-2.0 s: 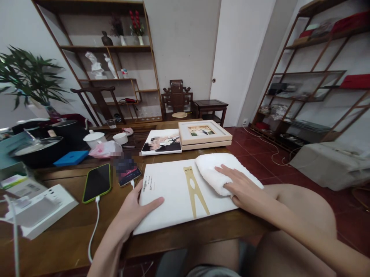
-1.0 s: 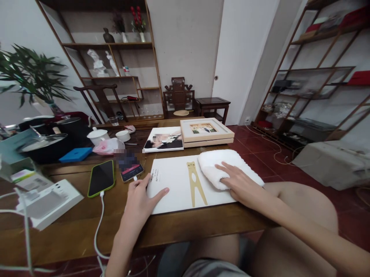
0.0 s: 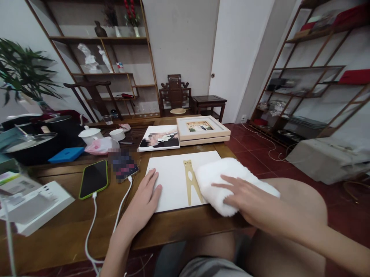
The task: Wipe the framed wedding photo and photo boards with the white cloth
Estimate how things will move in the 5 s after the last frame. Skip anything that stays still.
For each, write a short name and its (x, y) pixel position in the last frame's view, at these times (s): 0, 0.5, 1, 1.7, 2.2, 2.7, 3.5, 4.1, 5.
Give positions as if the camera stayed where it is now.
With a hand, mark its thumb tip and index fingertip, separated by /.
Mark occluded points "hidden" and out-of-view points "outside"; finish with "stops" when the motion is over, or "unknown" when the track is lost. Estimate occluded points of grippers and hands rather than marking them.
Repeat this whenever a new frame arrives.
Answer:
white fluffy cloth: (230, 185) (211, 152) (234, 194) (224, 179) (206, 151) (227, 192) (206, 194) (186, 152) (184, 157)
right hand: (246, 205)/(223, 208) (216, 162)/(204, 165) (250, 219)/(226, 217) (240, 198)/(222, 201) (211, 160)/(199, 162) (236, 220)/(209, 215) (209, 224)/(193, 223) (185, 161)/(175, 163) (178, 169)/(168, 168)

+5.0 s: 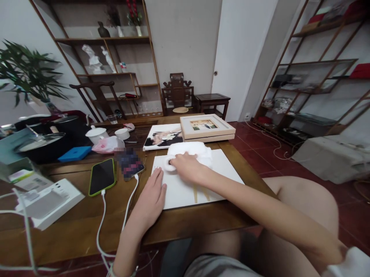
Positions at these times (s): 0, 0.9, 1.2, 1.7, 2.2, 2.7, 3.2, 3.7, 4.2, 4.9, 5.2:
white fluffy cloth: (189, 155) (189, 162) (189, 193) (175, 154) (200, 150) (232, 179) (212, 149) (242, 195) (213, 149) (216, 157) (208, 163)
left hand: (166, 184)/(163, 172) (163, 180)/(161, 166) (159, 176)/(160, 165) (165, 182)/(168, 174) stops
right hand: (183, 167)/(173, 167) (185, 174)/(175, 175) (186, 217)/(181, 223) (170, 168)/(165, 169) (201, 156)/(194, 160) (246, 199)/(228, 203) (221, 159)/(211, 162) (261, 219)/(244, 226) (219, 159)/(208, 163) (224, 168)/(211, 170) (211, 178)/(197, 178)

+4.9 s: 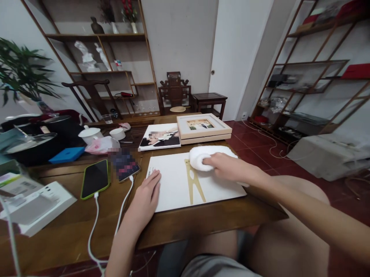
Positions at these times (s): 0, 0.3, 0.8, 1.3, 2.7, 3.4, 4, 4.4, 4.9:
white fluffy cloth: (212, 157) (203, 163) (203, 168) (202, 168) (194, 193) (192, 191) (177, 161) (189, 200) (169, 155)
left hand: (160, 183)/(161, 174) (159, 183)/(162, 174) (160, 184)/(162, 174) (160, 183)/(163, 174) (159, 184)/(163, 174) (159, 184)/(162, 174) (152, 178)/(153, 167) (156, 179)/(158, 167) (162, 184)/(165, 176)
right hand: (219, 168)/(206, 170) (206, 178)/(193, 179) (205, 185)/(192, 186) (199, 186)/(186, 183) (187, 225)/(179, 221) (181, 218)/(176, 213) (169, 173)/(166, 176) (183, 236)/(179, 233) (160, 168)/(158, 168)

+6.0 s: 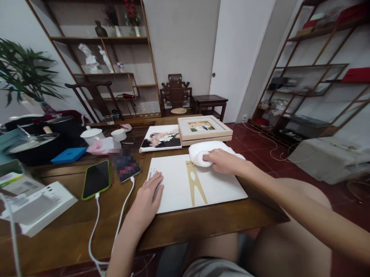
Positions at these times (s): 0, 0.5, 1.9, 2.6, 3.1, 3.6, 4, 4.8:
white fluffy cloth: (212, 152) (233, 184) (215, 159) (206, 151) (224, 201) (196, 150) (210, 184) (190, 162)
right hand: (217, 163)/(208, 167) (246, 203)/(230, 209) (227, 173)/(217, 177) (211, 161)/(202, 164) (227, 234)/(212, 234) (199, 158)/(192, 161) (207, 207)/(196, 205) (186, 174)/(180, 177)

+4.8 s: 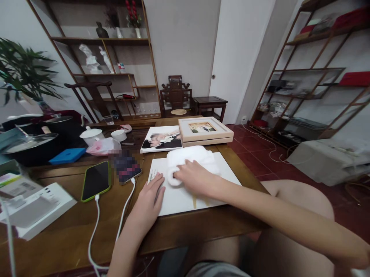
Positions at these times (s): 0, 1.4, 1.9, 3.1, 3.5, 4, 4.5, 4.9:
white fluffy cloth: (191, 163) (195, 185) (176, 179) (191, 154) (212, 152) (237, 193) (214, 153) (241, 195)
left hand: (165, 188)/(166, 178) (164, 187)/(167, 179) (142, 178)/(149, 165) (164, 188)/(166, 179) stops
right hand: (187, 176)/(180, 179) (189, 210)/(181, 208) (171, 202)/(164, 201) (187, 160)/(181, 164) (221, 161)/(213, 165) (258, 216)/(243, 225) (221, 164)/(214, 167) (260, 217)/(248, 228)

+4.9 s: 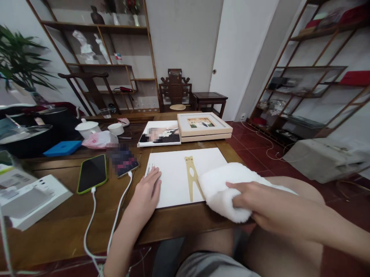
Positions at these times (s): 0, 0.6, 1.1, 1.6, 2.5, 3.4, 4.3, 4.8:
white fluffy cloth: (237, 189) (211, 155) (217, 166) (209, 169) (196, 156) (188, 146) (185, 153) (198, 202)
right hand: (255, 211)/(243, 221) (225, 167)/(216, 172) (230, 182)/(217, 185) (211, 187)/(199, 190) (197, 169)/(187, 170) (182, 155)/(176, 157) (177, 163)/(171, 165) (188, 237)/(182, 232)

